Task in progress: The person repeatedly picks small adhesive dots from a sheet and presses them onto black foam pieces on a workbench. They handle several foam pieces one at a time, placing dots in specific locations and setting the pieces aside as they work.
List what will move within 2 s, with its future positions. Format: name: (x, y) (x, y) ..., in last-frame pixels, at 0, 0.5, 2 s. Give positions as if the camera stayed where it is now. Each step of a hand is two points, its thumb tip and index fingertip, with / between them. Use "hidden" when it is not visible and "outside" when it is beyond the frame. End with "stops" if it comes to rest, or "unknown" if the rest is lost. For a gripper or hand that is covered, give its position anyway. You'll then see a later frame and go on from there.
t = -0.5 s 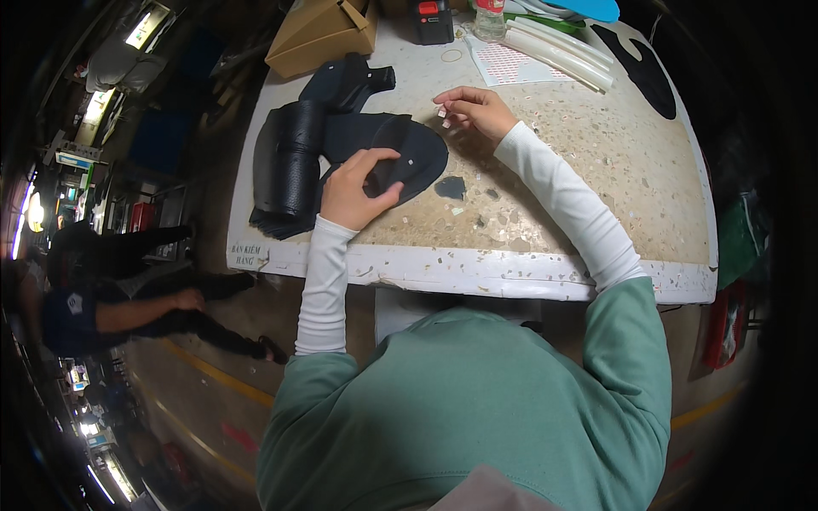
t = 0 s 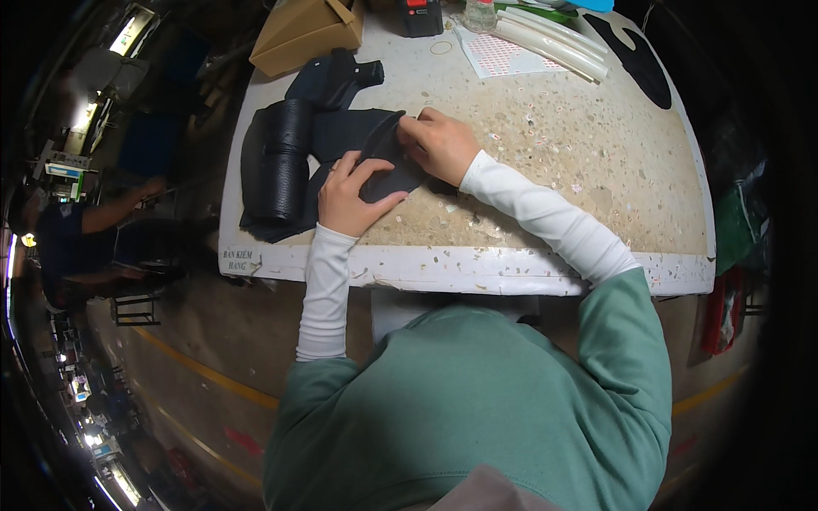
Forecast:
left hand: (387, 183)/(384, 170) (380, 181)/(370, 173) (373, 178)/(365, 173)
right hand: (413, 147)/(408, 137) (423, 142)/(421, 126) (415, 147)/(416, 134)

